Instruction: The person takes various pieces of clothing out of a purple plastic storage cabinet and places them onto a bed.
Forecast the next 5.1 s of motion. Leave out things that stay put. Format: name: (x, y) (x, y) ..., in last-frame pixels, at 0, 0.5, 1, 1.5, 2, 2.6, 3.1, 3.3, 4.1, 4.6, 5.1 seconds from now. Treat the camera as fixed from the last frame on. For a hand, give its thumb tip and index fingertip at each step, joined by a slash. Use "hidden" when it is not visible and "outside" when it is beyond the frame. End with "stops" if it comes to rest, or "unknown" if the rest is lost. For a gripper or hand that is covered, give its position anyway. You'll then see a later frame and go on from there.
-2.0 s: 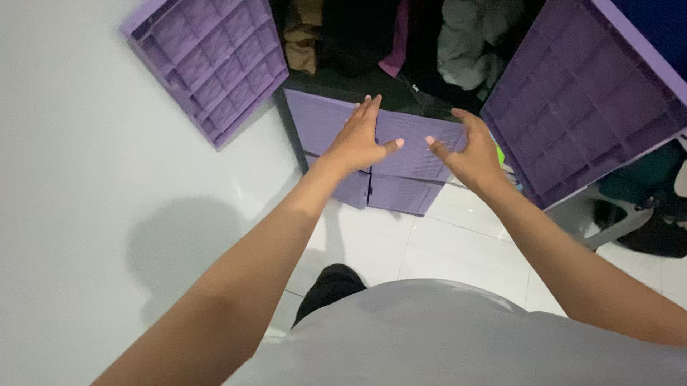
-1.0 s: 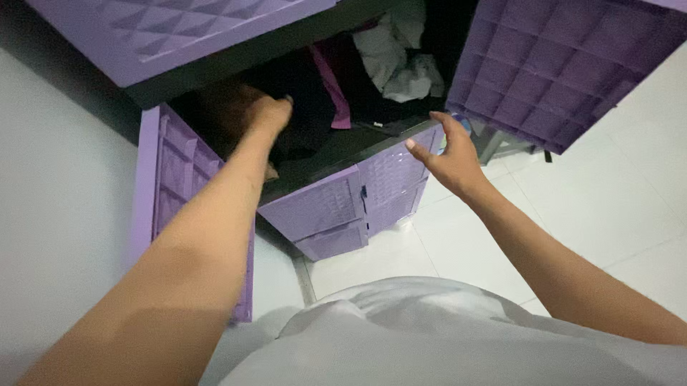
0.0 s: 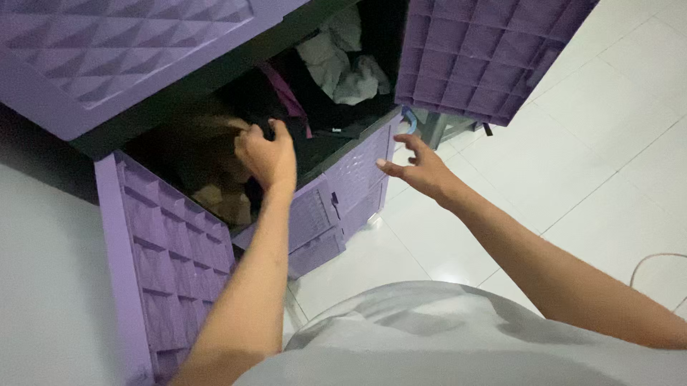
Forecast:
black pants: (263, 113) (331, 213) (292, 177) (297, 206) (345, 176) (394, 207) (366, 187) (373, 197) (347, 243) stops
teal garment: hidden hidden hidden hidden hidden (301, 89) (319, 111) (318, 121) (278, 205) (291, 230) (268, 238)
pink-purple garment: (284, 94) (284, 94) (284, 94) (284, 94) (284, 94) (284, 94) (284, 94) (284, 94) (347, 88) (363, 88) (342, 106)
khaki trousers: (215, 166) (223, 161) (236, 150) (265, 185) (252, 176) (259, 189) (286, 168) stops
left hand: (273, 119)/(265, 135) (317, 170)/(306, 172) (252, 183)/(250, 189) (262, 134)/(227, 118) (243, 172)/(231, 173) (252, 188)/(236, 202) (293, 84)/(247, 66) (278, 93)/(249, 77) (265, 240)/(264, 224) (291, 267)/(293, 255) (267, 253)/(276, 250)
right hand: (379, 165)/(398, 139) (309, 162)/(327, 153) (299, 145)/(300, 146) (284, 205)/(304, 201) (436, 275)/(451, 282) (489, 290)/(506, 304) (368, 171)/(388, 167) (409, 220)/(413, 219) (369, 93)/(380, 109) (356, 104)/(398, 107) (347, 158)/(365, 149)

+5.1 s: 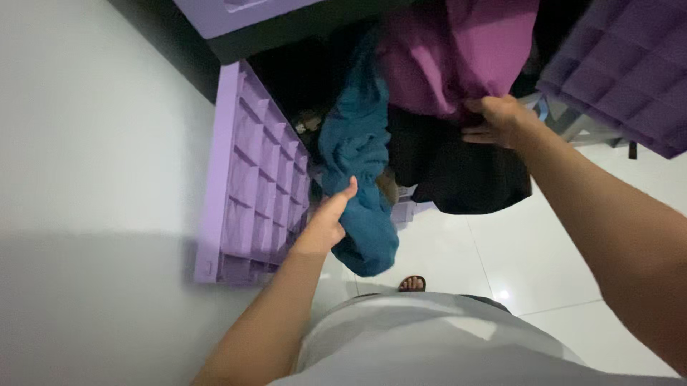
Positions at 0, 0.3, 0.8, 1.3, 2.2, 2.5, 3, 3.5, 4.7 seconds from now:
black pants: (464, 172) (464, 172) (464, 172) (491, 179) (514, 313) (588, 371) outside outside outside
teal garment: (357, 166) (370, 168) (378, 169) (399, 130) (536, 227) (585, 264) outside outside outside
pink-purple garment: (459, 56) (465, 57) (463, 65) (521, 81) (522, 148) (608, 184) outside hidden hidden
left hand: (357, 178)/(360, 181) (370, 185)/(367, 181) (369, 190)/(340, 188) (372, 122)/(355, 93) (495, 210)/(508, 168) (544, 240)/(570, 206) outside outside outside
right hand: (461, 105)/(478, 104) (425, 83)/(513, 74) (475, 73)/(492, 50) (533, 106)/(525, 95) (593, 201)/(572, 181) (609, 260)/(652, 218) outside outside unknown

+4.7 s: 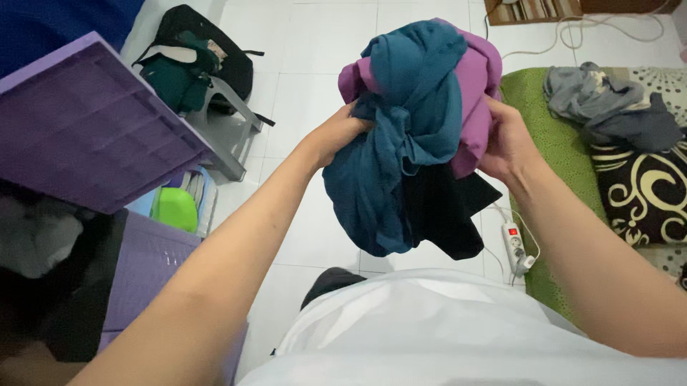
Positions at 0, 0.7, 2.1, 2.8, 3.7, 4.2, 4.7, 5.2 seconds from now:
black pants: (445, 212) (458, 193) (532, 163) (558, 157) (581, 153) (599, 157) (651, 150) (653, 121)
teal garment: (397, 134) (425, 114) (511, 84) (553, 71) (611, 57) (640, 57) outside outside
pink-purple garment: (476, 91) (510, 68) (642, 19) outside outside outside outside outside
left hand: (379, 126)/(386, 104) (409, 79)/(421, 64) (537, 13)/(551, 3) outside outside outside outside outside
right hand: (478, 93)/(453, 87) (508, 62)/(487, 56) (651, 3)/outside outside outside outside outside outside

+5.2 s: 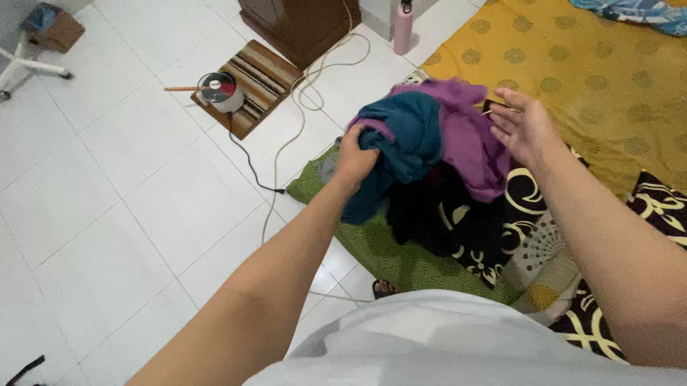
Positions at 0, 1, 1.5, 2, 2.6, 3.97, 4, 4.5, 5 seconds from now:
black pants: (429, 212) (443, 230) stops
teal garment: (394, 145) (384, 196) stops
pink-purple garment: (470, 134) (383, 179) stops
left hand: (377, 144)/(373, 122) (341, 115)/(340, 104) (268, 122)/(248, 105) (178, 193)/(155, 175) (61, 309)/(49, 277) (165, 358)/(149, 317) (165, 358)/(148, 316) outside/(110, 346) outside
right hand: (504, 92)/(492, 88) (428, 101)/(423, 103) (304, 114)/(306, 96) (205, 159)/(209, 128) (103, 260)/(116, 218) (184, 356)/(196, 298) (184, 356)/(196, 298) (154, 385)/(162, 320) outside

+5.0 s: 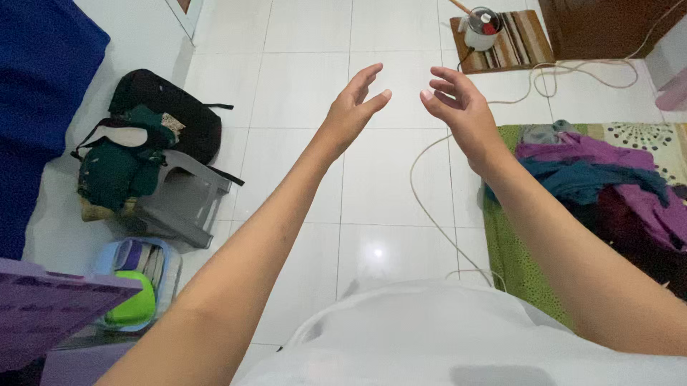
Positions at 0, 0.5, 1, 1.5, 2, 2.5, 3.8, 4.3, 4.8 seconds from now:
left hand: (390, 95)/(381, 66) (341, 153)/(338, 116) (297, 230)/(300, 186) (287, 264)/(292, 215) (298, 275)/(302, 223) (265, 312)/(259, 258) outside outside outside
right hand: (423, 97)/(433, 72) (371, 159)/(387, 127) (316, 239)/(340, 199) (303, 284)/(328, 239) (312, 303)/(338, 254) (285, 326)/(306, 268) outside outside outside

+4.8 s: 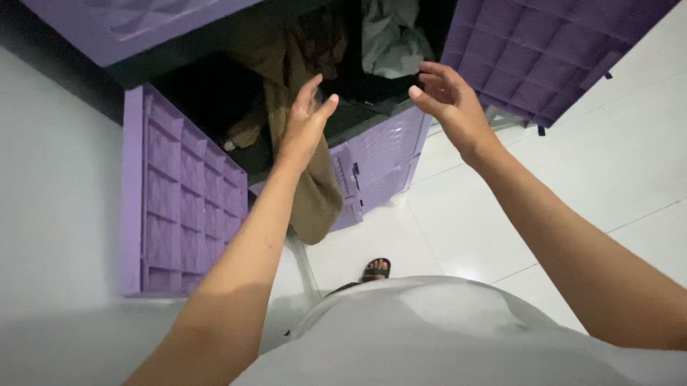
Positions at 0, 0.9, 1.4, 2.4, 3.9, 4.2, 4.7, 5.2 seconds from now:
khaki trousers: (301, 150) (297, 166) (295, 160) (266, 150) (505, 226) (627, 254) outside outside
pink floral garment: hidden hidden hidden (228, 144) (475, 143) (581, 155) outside outside
left hand: (334, 100)/(320, 78) (304, 110)/(266, 89) (284, 117)/(252, 93) (291, 198)/(277, 191) (427, 116)/(447, 114) (542, 105)/(569, 110) outside outside
right hand: (413, 93)/(423, 67) (394, 108)/(402, 83) (376, 121)/(385, 102) (294, 114)/(335, 118) (547, 198)/(544, 202) (651, 232)/(651, 238) outside outside

